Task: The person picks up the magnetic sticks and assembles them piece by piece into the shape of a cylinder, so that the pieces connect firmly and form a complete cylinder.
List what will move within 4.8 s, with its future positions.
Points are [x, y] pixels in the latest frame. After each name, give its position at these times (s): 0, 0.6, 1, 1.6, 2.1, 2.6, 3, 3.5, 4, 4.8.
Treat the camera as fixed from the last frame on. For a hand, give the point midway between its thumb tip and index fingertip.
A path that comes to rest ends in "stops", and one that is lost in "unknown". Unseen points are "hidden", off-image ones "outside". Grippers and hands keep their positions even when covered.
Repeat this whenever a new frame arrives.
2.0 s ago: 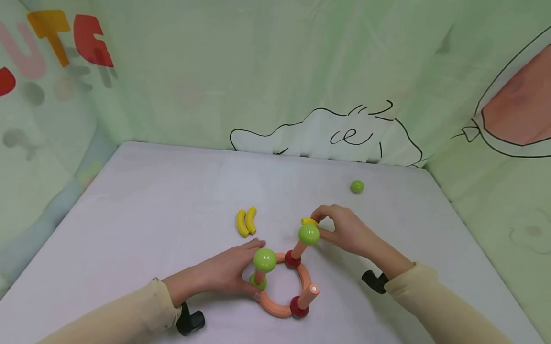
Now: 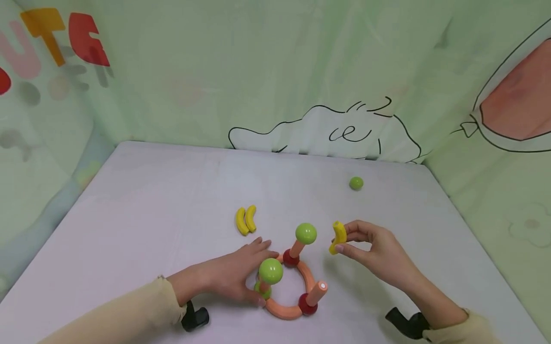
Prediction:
peach magnetic ring assembly with posts and balls: [288, 280] [290, 283] [290, 284] [290, 284] [288, 285] [285, 285] [284, 284] [284, 285] [283, 283] [274, 280]
curved yellow magnetic stick: [340, 236] [345, 234] [347, 237] [356, 248] [354, 273] [344, 279] [336, 275] [346, 245] [342, 236] [339, 249]
left hand: [285, 277] [287, 284] [291, 251] [302, 255] [300, 256] [293, 258] [293, 255] [292, 255] [292, 261] [274, 262]
right hand: [348, 242] [353, 239] [356, 243] [363, 252] [361, 279] [352, 283] [343, 277] [351, 248] [349, 240] [345, 252]

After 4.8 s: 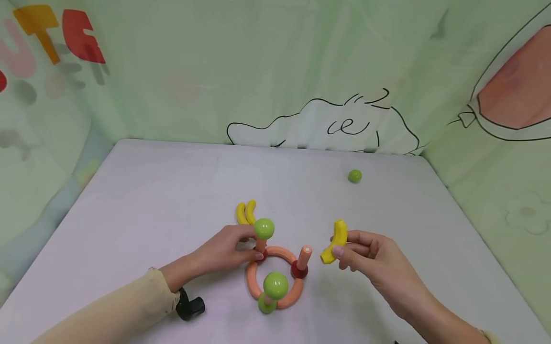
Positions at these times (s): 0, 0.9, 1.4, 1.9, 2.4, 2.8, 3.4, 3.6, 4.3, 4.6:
peach magnetic ring assembly with posts and balls: [275, 273] [272, 276] [279, 269] [284, 262] stops
curved yellow magnetic stick: [338, 241] [348, 244] [351, 247] [357, 247] [358, 247] [359, 247] [360, 247] [358, 253] [322, 274] [317, 273]
left hand: [275, 256] [264, 277] [273, 278] [280, 281] [284, 281] [272, 277] [279, 279] [281, 283] stops
right hand: [345, 244] [356, 247] [359, 250] [364, 251] [365, 251] [365, 252] [366, 252] [363, 258] [322, 272] [317, 271]

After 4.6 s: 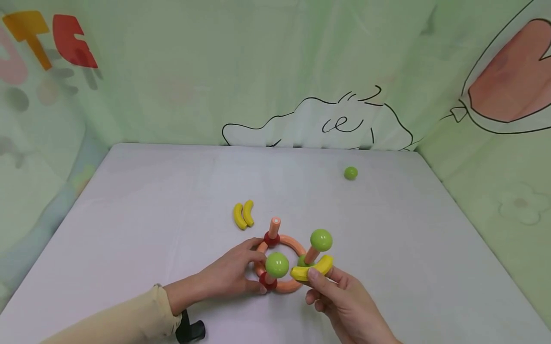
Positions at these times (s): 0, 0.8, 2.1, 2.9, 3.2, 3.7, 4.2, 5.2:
curved yellow magnetic stick: [314, 270] [309, 268] [309, 268] [309, 269] [310, 269] [299, 267] [288, 261] [280, 256]
left hand: [280, 283] [280, 282] [281, 282] [282, 285] [282, 282] [279, 264] [281, 255] [285, 251]
right hand: [314, 268] [310, 267] [312, 269] [317, 264] [316, 267] [323, 272] [324, 283] [324, 248]

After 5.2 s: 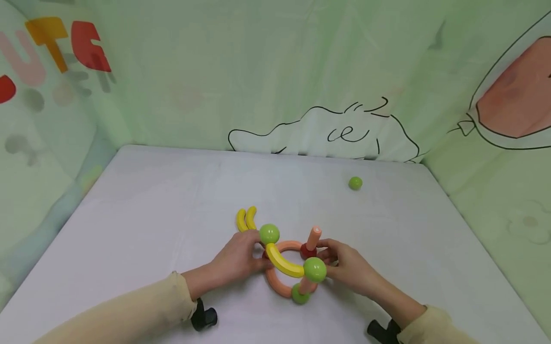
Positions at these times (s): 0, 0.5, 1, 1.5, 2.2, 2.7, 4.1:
curved yellow magnetic stick: [282, 264] [271, 252] [267, 248] stops
green magnetic ball: [355, 183] [355, 183] [355, 183] [355, 183] [354, 188] [349, 219] [327, 251]
right hand: [326, 257] [328, 272] [326, 280] [339, 250] [366, 189] [360, 220] [336, 256]

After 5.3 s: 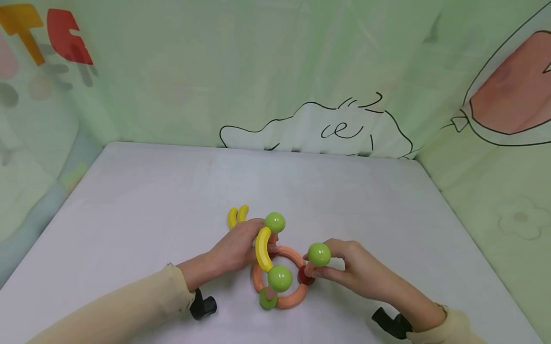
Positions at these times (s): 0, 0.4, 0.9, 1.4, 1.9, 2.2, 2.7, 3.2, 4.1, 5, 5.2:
left hand: [288, 248] [286, 249] [270, 262] [288, 292] [288, 291] [288, 290] [287, 290] [286, 292] [285, 294] [275, 280] [281, 286]
right hand: [321, 271] [321, 272] [321, 273] [322, 273] [325, 268] [307, 233] [283, 243] [285, 244] [285, 245] [307, 251] [308, 258]

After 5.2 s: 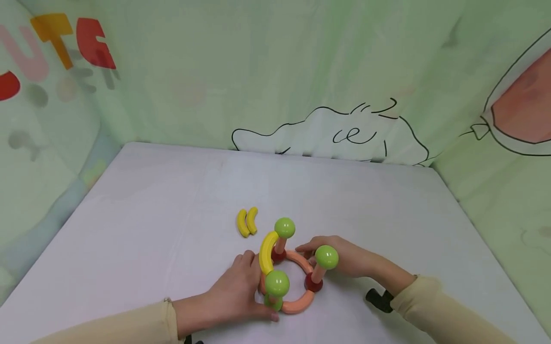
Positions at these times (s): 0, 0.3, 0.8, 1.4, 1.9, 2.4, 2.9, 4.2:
peach magnetic ring assembly with posts and balls: [288, 275] [288, 276] [285, 276] [284, 277] [280, 276] [277, 277] stops
curved yellow magnetic stick: [266, 252] [265, 252] [264, 239] [264, 237] [274, 228] [284, 227] [290, 228] [303, 236]
green magnetic ball: [326, 257] [326, 258] [320, 268] [319, 271] [308, 282] [290, 289] [284, 287] [276, 289]
left hand: [288, 289] [287, 292] [278, 289] [277, 291] [267, 283] [267, 269] [268, 262] [252, 223]
right hand: [315, 263] [316, 265] [318, 266] [311, 264] [315, 272] [317, 286] [312, 279] [314, 293]

